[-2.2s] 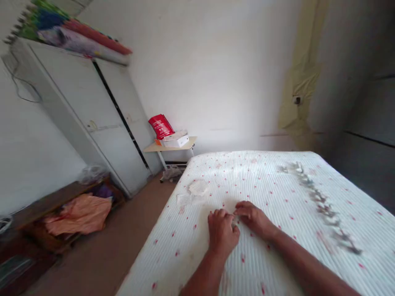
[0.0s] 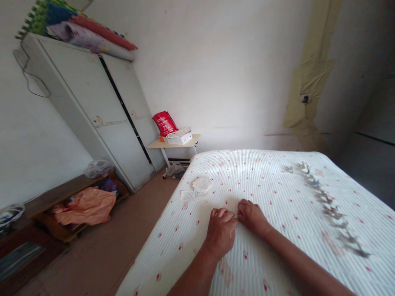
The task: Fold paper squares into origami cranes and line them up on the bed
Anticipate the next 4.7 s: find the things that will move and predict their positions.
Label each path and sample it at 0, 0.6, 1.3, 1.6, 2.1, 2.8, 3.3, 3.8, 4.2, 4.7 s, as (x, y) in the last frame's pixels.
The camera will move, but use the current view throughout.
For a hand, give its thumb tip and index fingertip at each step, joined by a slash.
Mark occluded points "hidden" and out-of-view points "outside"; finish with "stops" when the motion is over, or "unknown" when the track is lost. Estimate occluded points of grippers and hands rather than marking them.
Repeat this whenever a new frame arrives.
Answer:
left hand: (235, 226)/(240, 226) (236, 228)/(242, 225) (235, 228)/(241, 225) (235, 228)/(241, 226) (235, 228)/(240, 225) (234, 227)/(242, 224) (234, 221)/(238, 218) (235, 218)/(236, 215) (237, 222)/(238, 216) (232, 218)/(237, 212)

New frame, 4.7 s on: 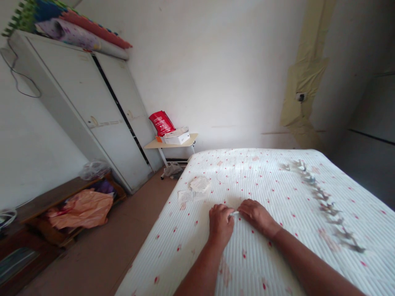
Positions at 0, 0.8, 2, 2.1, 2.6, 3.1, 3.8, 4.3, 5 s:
left hand: (230, 217)/(235, 212) (228, 217)/(232, 212) (230, 220)/(233, 222) (230, 220)/(233, 223) (230, 218)/(232, 220) (229, 216)/(230, 218) stops
right hand: (240, 211)/(238, 215) (239, 213)/(239, 218) (237, 219)/(238, 222) (237, 218)/(238, 222) (240, 215)/(238, 221) (241, 215)/(238, 218) (240, 215)/(239, 219) (245, 216)/(239, 213) (243, 217)/(237, 213)

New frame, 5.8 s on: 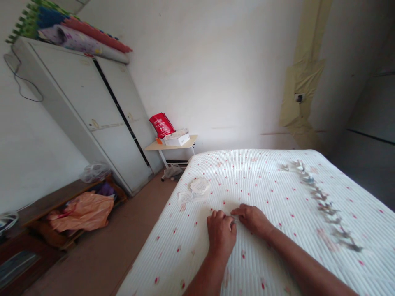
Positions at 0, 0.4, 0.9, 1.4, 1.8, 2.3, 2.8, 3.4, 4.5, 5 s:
left hand: (233, 224)/(234, 223) (247, 232)/(236, 223) (232, 227)/(236, 223) (226, 222)/(233, 223) (229, 222)/(233, 222) (228, 225)/(232, 225) (229, 222)/(232, 224) stops
right hand: (242, 216)/(231, 214) (243, 216)/(235, 219) (244, 217)/(231, 216) (240, 220)/(234, 221) (236, 217)/(235, 223) (236, 215)/(236, 222) stops

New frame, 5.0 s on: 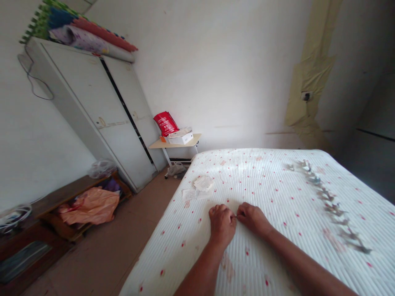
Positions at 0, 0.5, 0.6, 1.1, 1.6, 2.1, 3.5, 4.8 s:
small white origami paper: (236, 216) (236, 216) (236, 217) (236, 216) (236, 216) (236, 215) (234, 211) (234, 207)
left hand: (233, 218)/(234, 220) (232, 217)/(231, 216) (231, 217)/(231, 216) (230, 217)/(231, 215) (230, 217)/(231, 215) (232, 218)/(234, 215) (232, 214)/(234, 214) (232, 212)/(231, 212)
right hand: (241, 214)/(240, 217) (240, 215)/(240, 216) (241, 215)/(240, 216) (241, 215)/(241, 215) (240, 215)/(240, 215) (244, 215)/(240, 219) (238, 210)/(237, 209) (236, 209)/(236, 206)

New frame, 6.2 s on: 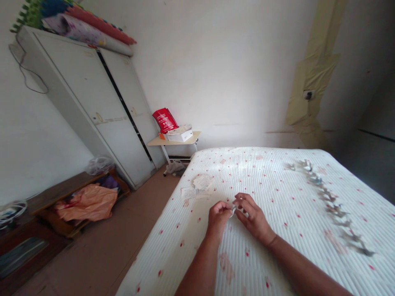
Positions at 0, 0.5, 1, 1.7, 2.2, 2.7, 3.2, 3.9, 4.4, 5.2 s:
right hand: (238, 210)/(233, 205) (238, 209)/(234, 211) (238, 210)/(236, 212) (238, 210)/(234, 209) (238, 211)/(231, 208) (236, 213)/(228, 209) (237, 212)/(230, 210) (238, 212)/(233, 215) stops

